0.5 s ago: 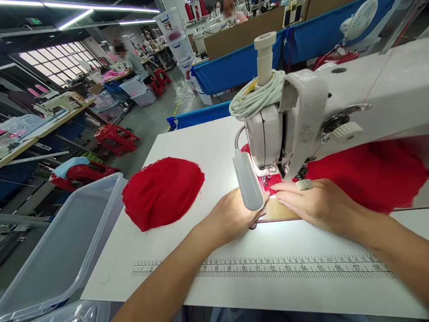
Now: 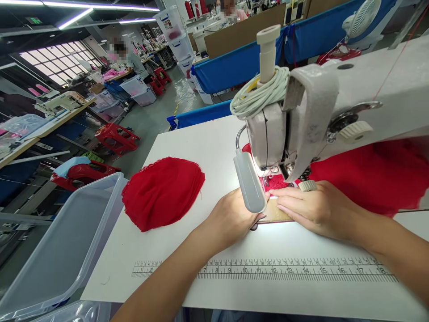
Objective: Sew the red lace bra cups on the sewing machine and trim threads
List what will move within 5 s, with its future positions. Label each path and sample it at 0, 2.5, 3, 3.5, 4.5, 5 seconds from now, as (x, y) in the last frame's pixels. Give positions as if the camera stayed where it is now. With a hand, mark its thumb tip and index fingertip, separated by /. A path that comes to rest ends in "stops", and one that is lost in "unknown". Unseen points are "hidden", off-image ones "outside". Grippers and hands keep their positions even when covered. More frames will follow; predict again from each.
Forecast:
red lace bra cup: (269, 180) (268, 179) (265, 177) (264, 175) stops
left hand: (264, 210)/(265, 203) (278, 232)/(266, 198) (277, 229)/(267, 191) (277, 224)/(265, 192) (274, 222)/(264, 186) (272, 220)/(264, 198)

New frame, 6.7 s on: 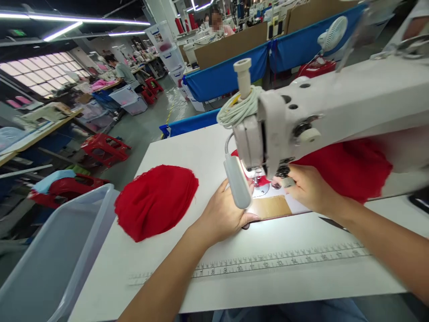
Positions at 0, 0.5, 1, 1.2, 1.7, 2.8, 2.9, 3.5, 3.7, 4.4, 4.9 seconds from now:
red lace bra cup: (252, 177) (237, 187) (220, 198) (219, 206) (215, 210) (238, 206) (238, 206) (229, 210) stops
red-handled thread snips: (334, 224) (334, 224) (334, 224) (334, 224) (334, 224) (334, 224) (334, 224) (334, 224) (334, 224) (380, 253) (276, 220)
right hand: (277, 177)/(278, 185) (271, 194)/(270, 195) (281, 202)/(285, 204) (276, 218)/(287, 225) (234, 215)/(237, 222) (262, 204)/(265, 190) (263, 203)/(267, 189) (263, 214)/(254, 215) (259, 213)/(258, 224) (365, 258)/(361, 249) (278, 233)/(271, 202)

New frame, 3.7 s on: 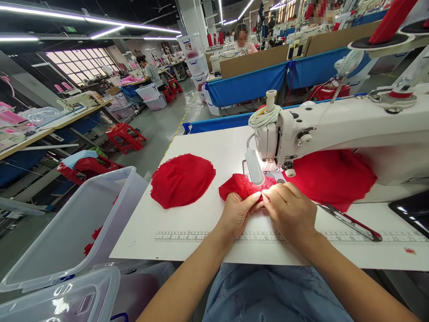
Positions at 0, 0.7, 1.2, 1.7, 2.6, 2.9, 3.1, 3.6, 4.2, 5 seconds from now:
red lace bra cup: (245, 187) (248, 188) (246, 188) (247, 188) (247, 187) (248, 186) (247, 187) (244, 186) (245, 186) (248, 205)
red-handled thread snips: (351, 223) (353, 231) (279, 197) (274, 193) (297, 194) (294, 194) (293, 195) (293, 195) (294, 196) (322, 222)
left hand: (266, 191)/(258, 202) (262, 189)/(262, 190) (260, 189)/(263, 188) (261, 190)/(263, 187) (260, 186)/(262, 192) (260, 187)/(261, 190) (262, 187)/(263, 187) (258, 184)/(260, 190) (259, 185)/(261, 193) (261, 229)/(251, 214)
right hand: (267, 192)/(265, 201) (341, 232)/(340, 229) (279, 204)/(277, 187) (279, 195)/(277, 185) (285, 196)/(282, 194) unknown

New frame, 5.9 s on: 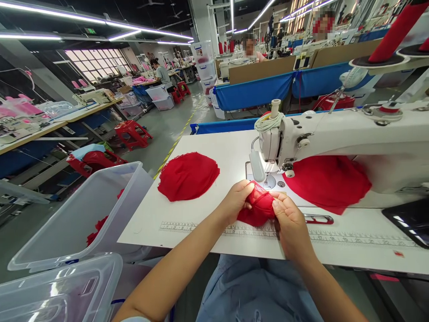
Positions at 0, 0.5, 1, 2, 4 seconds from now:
red lace bra cup: (258, 205) (260, 204) (263, 226) (345, 319) (186, 179)
left hand: (257, 186)/(252, 193) (259, 184)/(256, 190) (263, 204)/(266, 199) outside (169, 162)/(170, 164)

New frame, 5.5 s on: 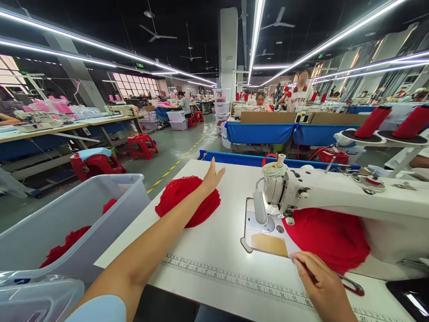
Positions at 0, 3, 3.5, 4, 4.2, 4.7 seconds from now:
red lace bra cup: (188, 199) (188, 199) (185, 191) (172, 193) (169, 195) (223, 270)
right hand: (297, 261)/(290, 260) (306, 252)/(301, 237) (306, 251)/(303, 241) (268, 293)/(254, 287) (239, 278)/(228, 275) (255, 245)/(249, 243)

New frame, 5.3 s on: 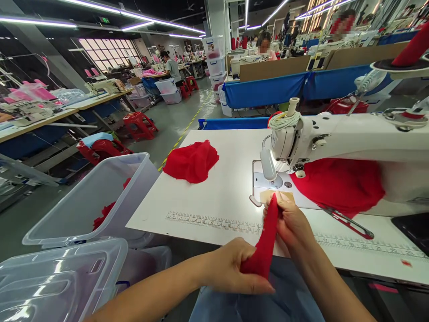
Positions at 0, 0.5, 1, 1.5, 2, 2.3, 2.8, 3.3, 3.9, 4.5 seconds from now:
red lace bra cup: (265, 240) (257, 247) (257, 238) (251, 220) (252, 217) (250, 220) (247, 208) (242, 206) (263, 210) (256, 213)
left hand: (278, 299)/(242, 276) (274, 274)/(261, 271) (261, 233)/(261, 237) (244, 185)/(243, 195) (244, 184)/(240, 191) (239, 181)/(235, 188) (239, 176)/(233, 184) (228, 171)/(224, 181) (242, 211)/(248, 201) (256, 184)/(257, 191)
right hand: (271, 190)/(277, 198) (260, 195)/(268, 199) (260, 192)/(258, 202) (257, 223)/(250, 212) (255, 219)/(250, 216) (252, 230)/(246, 234) (263, 207)/(262, 226) (256, 227)/(254, 241) (284, 198)/(278, 203) (279, 199)/(273, 204)

